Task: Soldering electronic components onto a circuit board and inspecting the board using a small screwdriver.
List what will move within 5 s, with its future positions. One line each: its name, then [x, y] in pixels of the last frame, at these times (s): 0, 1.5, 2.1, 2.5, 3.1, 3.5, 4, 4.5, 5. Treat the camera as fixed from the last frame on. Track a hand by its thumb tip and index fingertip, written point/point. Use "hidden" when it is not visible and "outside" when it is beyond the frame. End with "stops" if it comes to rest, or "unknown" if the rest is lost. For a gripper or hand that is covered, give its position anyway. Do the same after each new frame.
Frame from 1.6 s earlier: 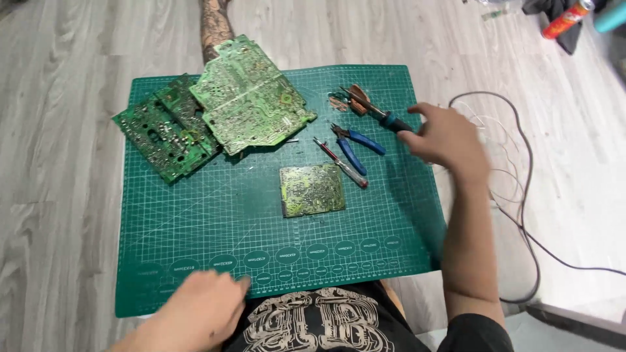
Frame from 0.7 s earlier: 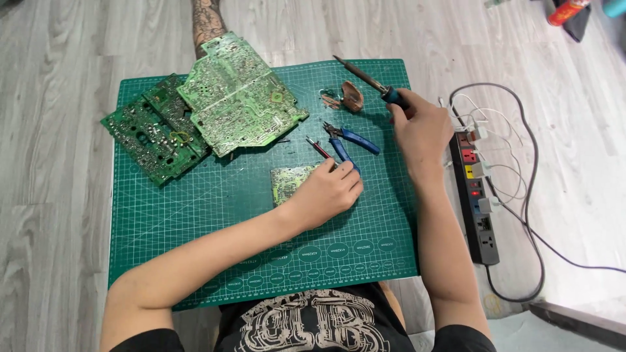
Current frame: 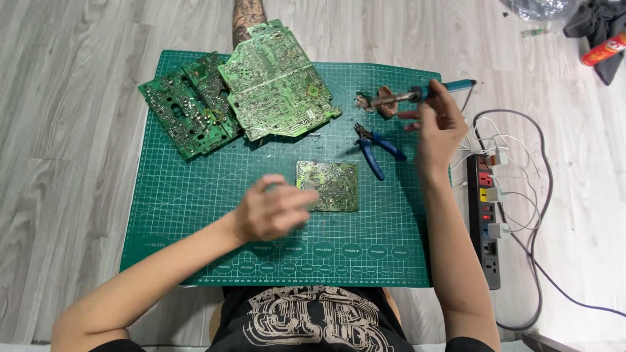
teal-handled soldering iron: [419, 94] [397, 119] [397, 125] [392, 127] [389, 129] [388, 133] [383, 137] [384, 129] [389, 126]
small red and clear screwdriver: hidden [277, 131] [278, 136] [279, 158] [280, 173] [282, 171] [281, 168] [278, 161] [275, 147]
small rectangular green circuit board: [328, 187] [315, 168] [317, 167] stops
left hand: [304, 212]/[306, 209] [299, 193]/[293, 134] [278, 163]/[290, 153] [278, 166]/[288, 163] [283, 174]/[275, 168] [282, 173]/[276, 168] [278, 172]/[273, 165] [276, 165]/[271, 159] [269, 152]/[266, 148]
right hand: [425, 105]/[433, 82] [410, 102]/[401, 110] [404, 107]/[405, 118] [398, 104]/[401, 119] [391, 114]/[396, 125] [387, 124]/[392, 124] [378, 149]/[389, 132] [385, 138]/[390, 123] [389, 107]/[391, 116]

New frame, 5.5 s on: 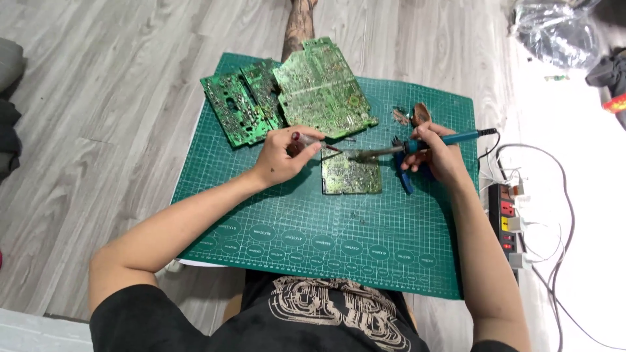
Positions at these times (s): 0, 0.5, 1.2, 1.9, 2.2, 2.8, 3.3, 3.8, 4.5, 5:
teal-handled soldering iron: [417, 146] [419, 137] [423, 141] [421, 144] [420, 144] [419, 145] [418, 145] [422, 143] [436, 141] [434, 142]
small red and clear screwdriver: [315, 143] [316, 142] [322, 158] [325, 159] [315, 140] [319, 142] [319, 141] [317, 140] [312, 143] [312, 143]
left hand: [315, 140]/[321, 136] [316, 140]/[325, 137] [328, 158]/[330, 154] [327, 162]/[332, 154] [319, 138]/[321, 134] [316, 140]/[321, 135] [315, 140]/[321, 135] [316, 138]/[321, 134] [312, 137]/[316, 137] [313, 139]/[317, 137]
right hand: [418, 127]/[415, 136] [421, 120]/[426, 133] [421, 124]/[421, 134] [416, 131]/[421, 140] [417, 130]/[422, 140] [416, 132]/[421, 142] [417, 131]/[422, 141] [421, 128]/[426, 139] [435, 127]/[441, 137] [435, 128]/[440, 137]

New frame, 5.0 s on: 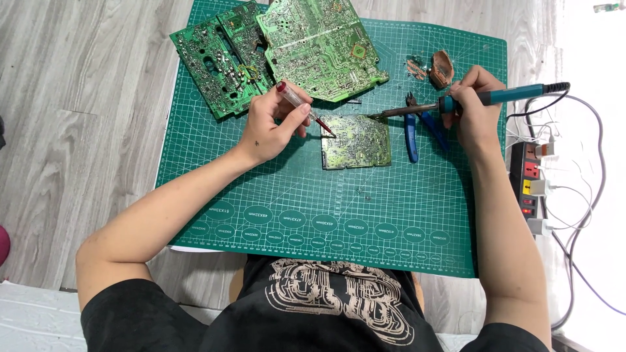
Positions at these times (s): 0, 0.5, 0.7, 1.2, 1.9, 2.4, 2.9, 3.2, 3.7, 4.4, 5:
teal-handled soldering iron: [453, 103] [455, 114] [457, 116] [454, 117] [450, 118] [449, 120] [446, 119] [436, 116] [428, 115] stops
small rectangular green circuit board: [356, 142] [356, 142] [353, 146] [347, 153] stops
left hand: [307, 106]/[312, 104] [303, 102]/[306, 101] [304, 105]/[305, 98] [305, 111]/[307, 104] [307, 112]/[308, 107] [308, 119]/[309, 118] [308, 113]/[311, 110] [302, 108]/[306, 107] [306, 109]/[310, 109] stops
right hand: [454, 86]/[460, 96] [449, 94]/[455, 108] [449, 98]/[460, 111] [445, 103]/[456, 112] [441, 103]/[454, 113] [440, 104]/[453, 114] [441, 98]/[447, 113] [432, 97]/[436, 110] [420, 99]/[427, 112] stops

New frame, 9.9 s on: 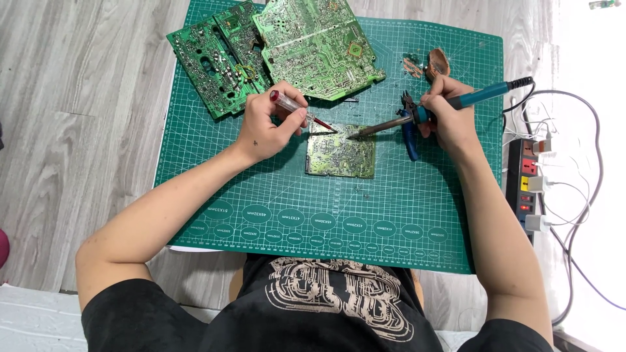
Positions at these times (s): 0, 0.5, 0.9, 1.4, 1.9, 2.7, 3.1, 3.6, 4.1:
right hand: [424, 97]/[429, 107] [425, 97]/[430, 108] [424, 96]/[429, 107] [427, 96]/[432, 106] [427, 97]/[432, 106] [430, 97]/[434, 106] [431, 96]/[435, 104] [434, 94]/[439, 103] [436, 93]/[443, 104]

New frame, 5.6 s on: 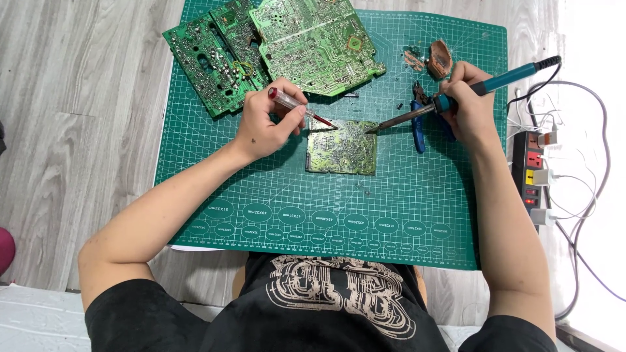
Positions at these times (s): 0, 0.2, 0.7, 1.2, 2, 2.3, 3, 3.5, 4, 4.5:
teal-handled soldering iron: [451, 100] [451, 99] [446, 98] [450, 99] [458, 98] [456, 99] [464, 97] [458, 99] [460, 98] [454, 99]
right hand: [448, 86]/[457, 92] [448, 86]/[457, 92] [442, 85]/[450, 93] [445, 83]/[452, 95] [452, 80]/[460, 93] [451, 82]/[459, 94] [460, 81]/[468, 91] [457, 84]/[464, 92] [457, 82]/[465, 90] [451, 84]/[460, 93]

